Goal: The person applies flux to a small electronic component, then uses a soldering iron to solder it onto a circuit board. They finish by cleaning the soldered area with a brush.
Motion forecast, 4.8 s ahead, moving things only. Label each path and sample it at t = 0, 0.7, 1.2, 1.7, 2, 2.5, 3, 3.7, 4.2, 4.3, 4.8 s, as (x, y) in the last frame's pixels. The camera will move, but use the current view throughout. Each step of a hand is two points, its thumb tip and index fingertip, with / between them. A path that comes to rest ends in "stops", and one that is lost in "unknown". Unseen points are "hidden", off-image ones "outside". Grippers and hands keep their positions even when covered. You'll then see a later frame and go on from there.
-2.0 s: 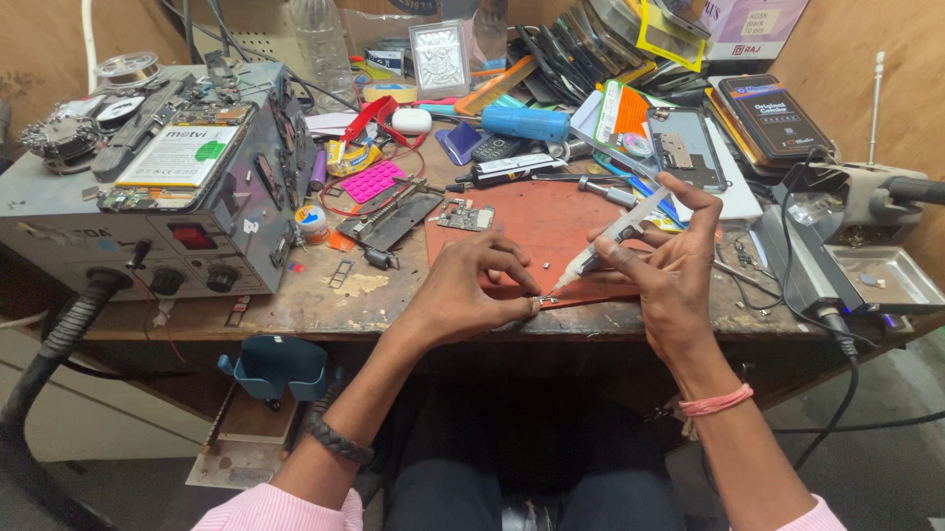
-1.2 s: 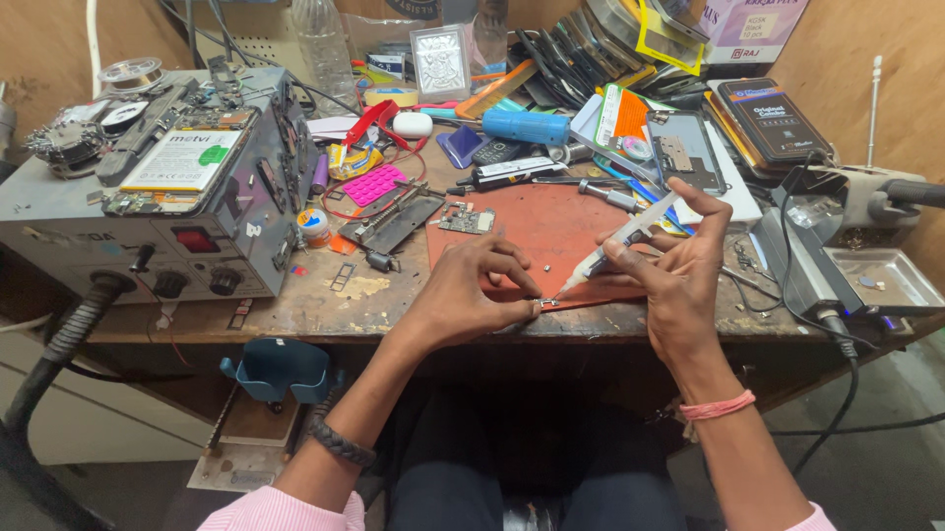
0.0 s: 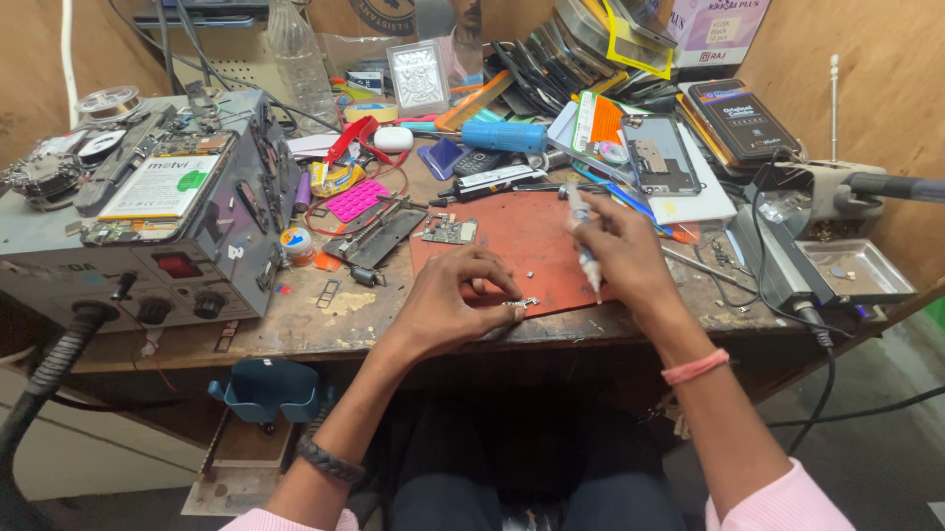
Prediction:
left hand: (517, 314)/(512, 299) (516, 313)/(511, 296) (517, 314)/(510, 294) (481, 263)/(496, 261) (414, 248)/(428, 238) (409, 254)/(422, 263) (424, 251)/(440, 267) (452, 263)/(464, 280) (445, 256)/(459, 269) (434, 248)/(450, 253) (448, 244)/(456, 215)
right hand: (568, 222)/(570, 191) (581, 298)/(580, 280) (704, 325)/(705, 316) (755, 325)/(760, 306) (739, 323)/(749, 313) (738, 325)/(742, 311) (741, 326)/(748, 317) (588, 258)/(585, 251) (582, 261)/(574, 248) (597, 251)/(596, 228) (592, 244)/(590, 233)

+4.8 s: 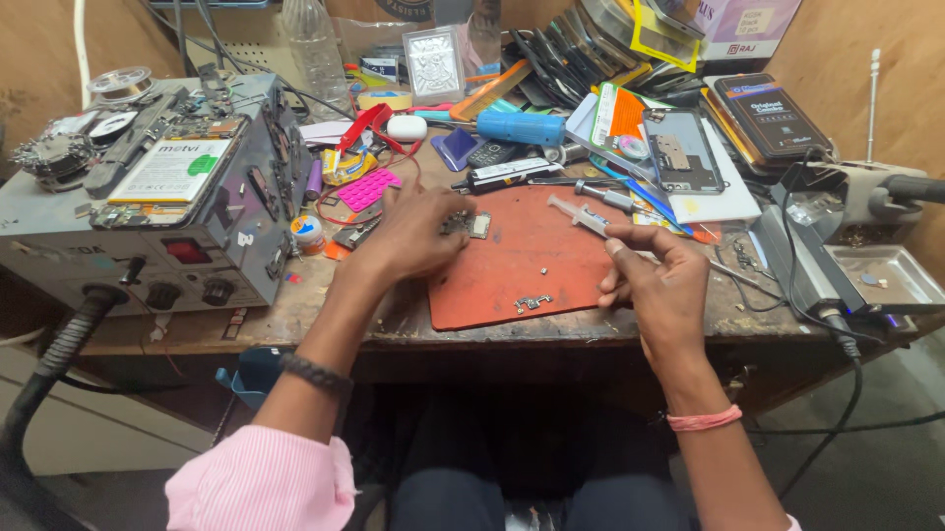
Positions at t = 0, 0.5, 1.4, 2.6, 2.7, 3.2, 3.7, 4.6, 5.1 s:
square phone motherboard: (467, 224) (495, 198) (499, 229) stops
tiny silver component: (543, 270) (543, 270) (543, 270) (543, 270) (543, 270) (543, 270) (543, 270) (545, 272) (560, 256)
dark phone frame: hidden hidden hidden (408, 208) (410, 207) (401, 207) (374, 221) stops
left hand: (462, 239)/(471, 210) (495, 202)/(498, 170) (393, 209)/(389, 192) (374, 236)/(383, 235) (380, 235)/(381, 233) (371, 223)/(371, 224) (492, 288)/(483, 281) (533, 269)/(536, 260) (555, 262)/(550, 254)
right hand: (611, 244)/(609, 233) (614, 244)/(610, 237) (615, 239)/(614, 236) (617, 239)/(614, 235) (619, 240)/(616, 235) (619, 241)/(616, 236) (623, 240)/(619, 237) (619, 241)/(615, 240) (583, 264)/(582, 262)

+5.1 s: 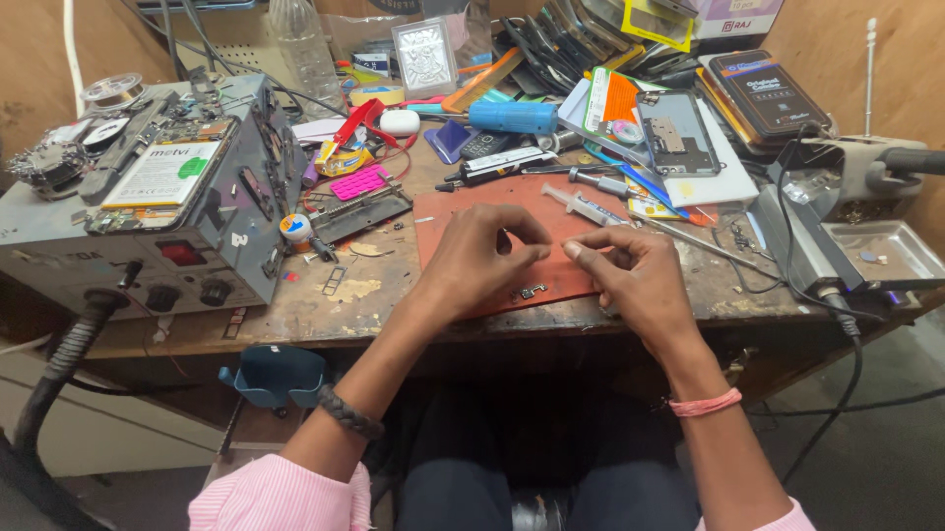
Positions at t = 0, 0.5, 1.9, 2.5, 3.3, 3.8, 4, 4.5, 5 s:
tiny silver component: (549, 246) (527, 284) stops
left hand: (544, 252)/(539, 244) (499, 270)/(504, 258) (493, 284)/(485, 276) (542, 258)/(544, 221) (555, 256)/(553, 223) (538, 246)/(537, 190) (444, 158)/(443, 136) (343, 147)/(345, 145) (434, 163)/(437, 147)

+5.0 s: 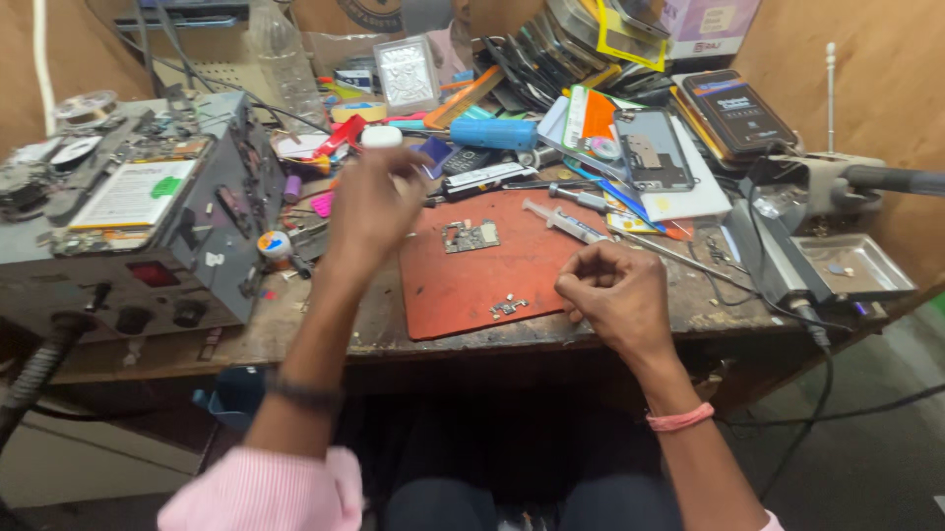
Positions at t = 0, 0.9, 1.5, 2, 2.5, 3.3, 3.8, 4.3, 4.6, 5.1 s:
small narrow circuit board: (509, 307) (517, 307) (525, 294) (525, 294) (523, 293) (525, 292) (525, 290) (524, 298) (524, 299) (525, 290)
left hand: (419, 179)/(421, 163) (500, 320)/(535, 286) (525, 312)/(519, 267) (524, 309)/(515, 272) (523, 309)/(514, 274) (521, 308)/(514, 272) (522, 308)/(515, 272) (531, 283)/(513, 276) (530, 284)/(516, 275) (530, 308)/(523, 271)
right hand: (562, 276)/(563, 276) (560, 264)/(555, 253) (556, 270)/(552, 263) (548, 287)/(552, 270) (550, 283)/(551, 269) (535, 286)/(538, 275) (543, 275)/(546, 258) (796, 236)/(815, 239) (890, 183)/(859, 212) (917, 183)/(893, 173)

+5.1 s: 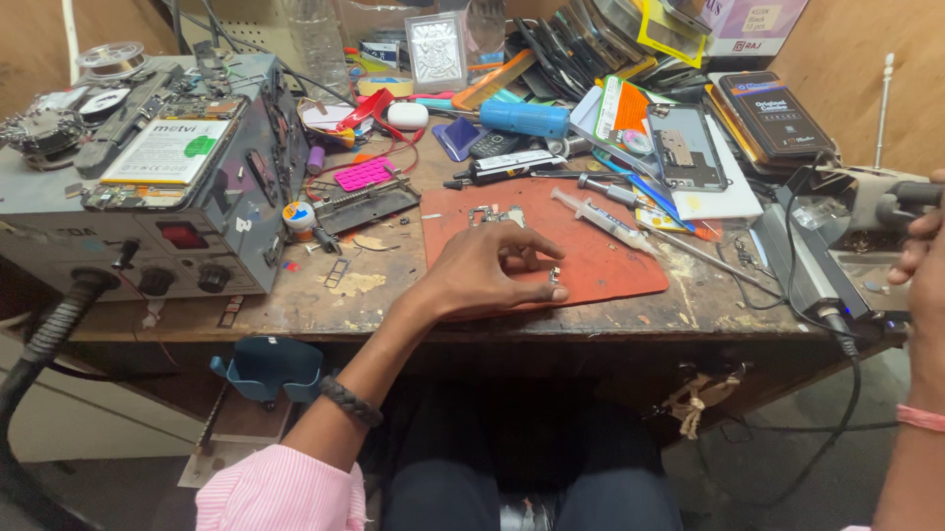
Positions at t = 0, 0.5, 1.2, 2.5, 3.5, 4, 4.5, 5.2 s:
small narrow circuit board: (554, 277) (545, 273) hidden hidden (543, 273) (535, 257) (564, 277) (569, 278)
soldering iron: (923, 193) (934, 153) (723, 244) (729, 250) stops
left hand: (560, 294)/(553, 258) (533, 285)/(549, 255) (561, 277)/(546, 269) (540, 289)/(538, 281) (551, 278)/(534, 267) (558, 272)/(517, 248) (579, 288)/(564, 262) (546, 278)/(539, 271)
right hand: outside/(928, 192) outside/(932, 155) (688, 207)/(653, 192) (663, 221)/(642, 208) stops

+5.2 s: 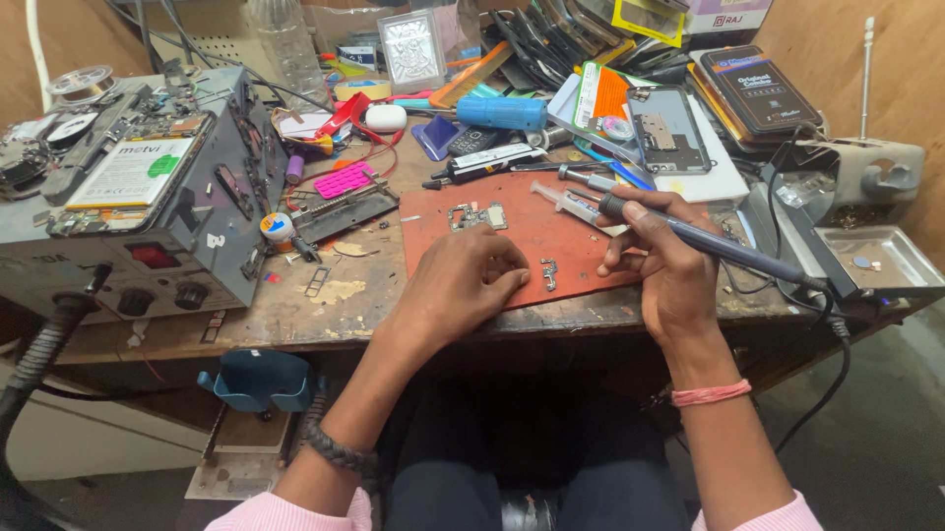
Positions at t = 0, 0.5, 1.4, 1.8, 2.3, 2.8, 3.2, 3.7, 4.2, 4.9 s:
left hand: (523, 277)/(517, 269) (550, 280)/(543, 271) (524, 262)/(501, 259) (520, 255)/(504, 247) (520, 261)/(509, 260) (528, 268)/(521, 262) (523, 268)/(524, 257) (555, 280)/(548, 270) (554, 279)/(545, 272) (536, 271)/(538, 257)

